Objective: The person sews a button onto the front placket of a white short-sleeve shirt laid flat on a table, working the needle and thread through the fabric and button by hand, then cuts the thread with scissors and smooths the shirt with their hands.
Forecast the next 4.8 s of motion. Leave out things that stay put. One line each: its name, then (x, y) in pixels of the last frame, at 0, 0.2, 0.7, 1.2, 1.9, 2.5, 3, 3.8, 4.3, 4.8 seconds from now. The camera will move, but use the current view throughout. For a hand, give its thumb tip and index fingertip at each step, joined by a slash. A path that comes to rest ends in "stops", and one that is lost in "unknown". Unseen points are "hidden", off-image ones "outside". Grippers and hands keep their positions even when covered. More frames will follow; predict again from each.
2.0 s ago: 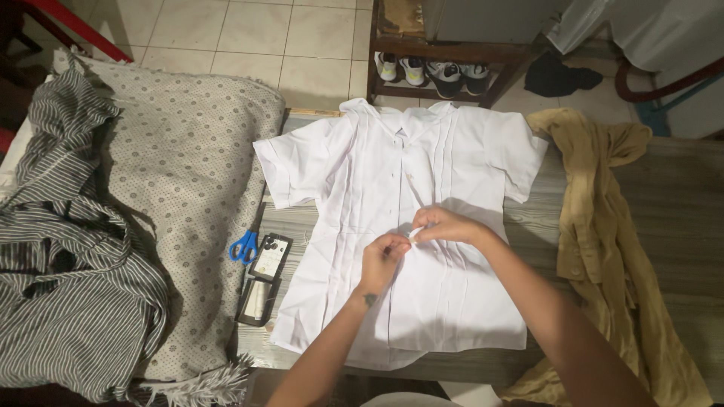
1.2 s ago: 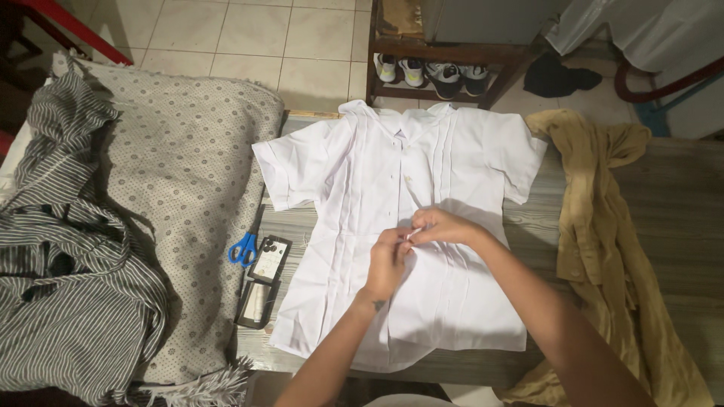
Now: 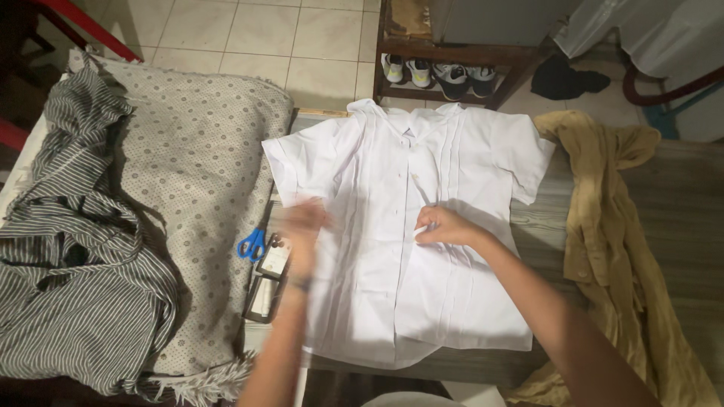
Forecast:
needle with white thread: (320, 215) (407, 246) (409, 248) (413, 247) (409, 247) (404, 245) (246, 196) (400, 243) (403, 244) (409, 242)
left hand: (299, 219)/(313, 209) (403, 248)/(407, 246) (409, 253)/(412, 249) (415, 249)/(415, 252) (411, 245)/(408, 254) (408, 237)/(410, 244) (230, 189)/(237, 193) (394, 246)/(399, 244) (403, 244)/(404, 244) (412, 244)/(414, 243)

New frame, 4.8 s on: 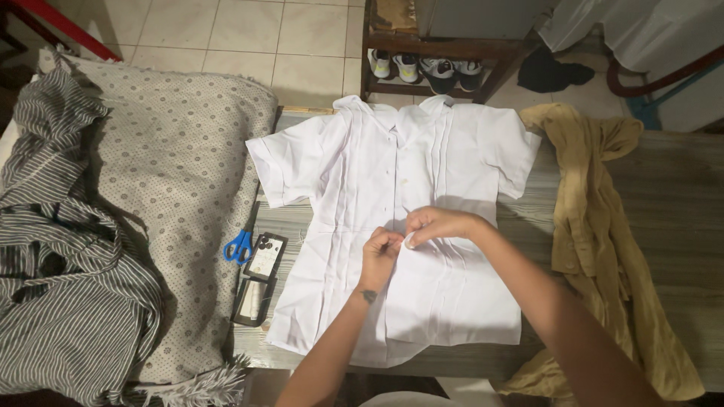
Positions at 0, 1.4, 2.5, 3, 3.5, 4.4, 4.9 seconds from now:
needle with white thread: (399, 239) (355, 226) (104, 187) (366, 179) hidden hidden hidden
left hand: (403, 241)/(404, 239) (366, 232)/(363, 224) (110, 169)/(118, 171) (366, 175)/(368, 167) (405, 191)/(395, 169) (401, 234)/(397, 212) (388, 223)/(395, 203)
right hand: (411, 244)/(412, 243) (393, 238)/(393, 229) (396, 250)/(395, 239) (395, 314)/(404, 296) (392, 348)/(398, 333) (389, 284)/(397, 250) (384, 326)/(384, 306)

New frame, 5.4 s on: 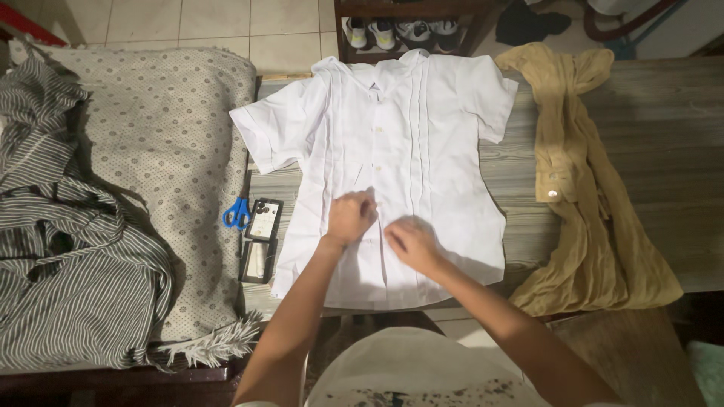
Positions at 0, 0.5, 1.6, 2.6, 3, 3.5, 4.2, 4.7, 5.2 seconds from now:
needle with white thread: (371, 203) (373, 199) (385, 202) (386, 207) (389, 208) (388, 211) stops
left hand: (373, 209)/(372, 205) (371, 188)/(374, 191) (384, 197)/(384, 197) (386, 207)/(388, 205) (386, 214)/(387, 210) (385, 216)/(388, 211) (380, 213)/(380, 211) stops
right hand: (387, 233)/(387, 229) (377, 202)/(377, 201) (386, 193)/(388, 195) (390, 206)/(386, 197) (388, 207)/(391, 206) (387, 215)/(393, 200) (390, 216)/(392, 211) (392, 214)/(390, 210) (395, 213)/(394, 212)

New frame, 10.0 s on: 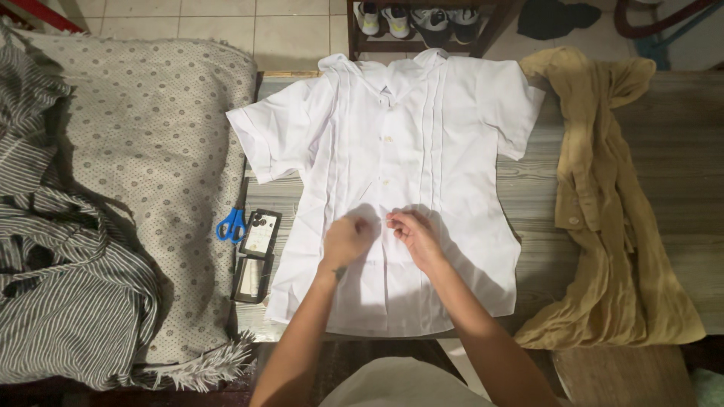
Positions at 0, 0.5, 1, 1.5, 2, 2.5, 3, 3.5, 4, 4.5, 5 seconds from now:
left hand: (370, 229)/(364, 225) (375, 226)/(373, 227) (374, 226)/(374, 233) (369, 209)/(364, 203) (375, 224)/(373, 221) (387, 222)/(388, 221) (382, 220)/(384, 213) (389, 221)/(392, 219) (385, 218)/(384, 215) (383, 219)/(387, 217) (388, 216)/(394, 217)
right hand: (399, 214)/(395, 212) (399, 214)/(395, 214) (385, 227)/(384, 217) (379, 226)/(384, 219) (388, 219)/(386, 214) (385, 222)/(385, 214) (398, 215)/(396, 205) (397, 218)/(399, 216) stops

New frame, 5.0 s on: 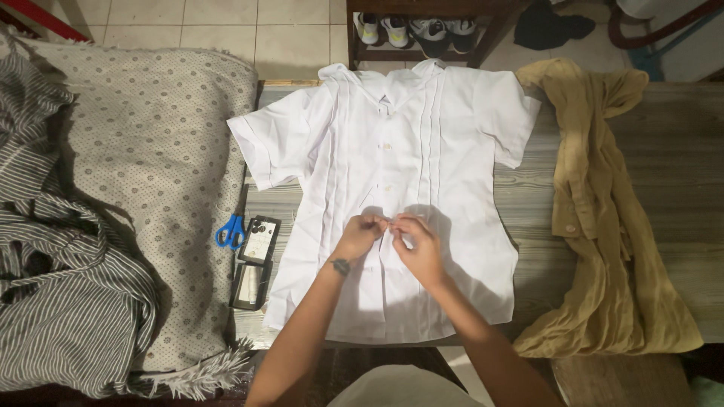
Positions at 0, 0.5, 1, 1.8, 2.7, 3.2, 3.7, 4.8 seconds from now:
left hand: (387, 223)/(392, 224) (387, 222)/(390, 226) (375, 214)/(372, 219) (375, 223)/(372, 218) (375, 227)/(370, 222) (381, 228)/(376, 236) (381, 221)/(375, 230) (388, 218)/(384, 220)
right hand: (395, 230)/(397, 222) (394, 232)/(395, 228) (401, 234)/(403, 229) (398, 245)/(401, 243) (406, 237)/(403, 235) (408, 231)/(402, 229) (402, 225)/(399, 221) (398, 230)/(398, 221)

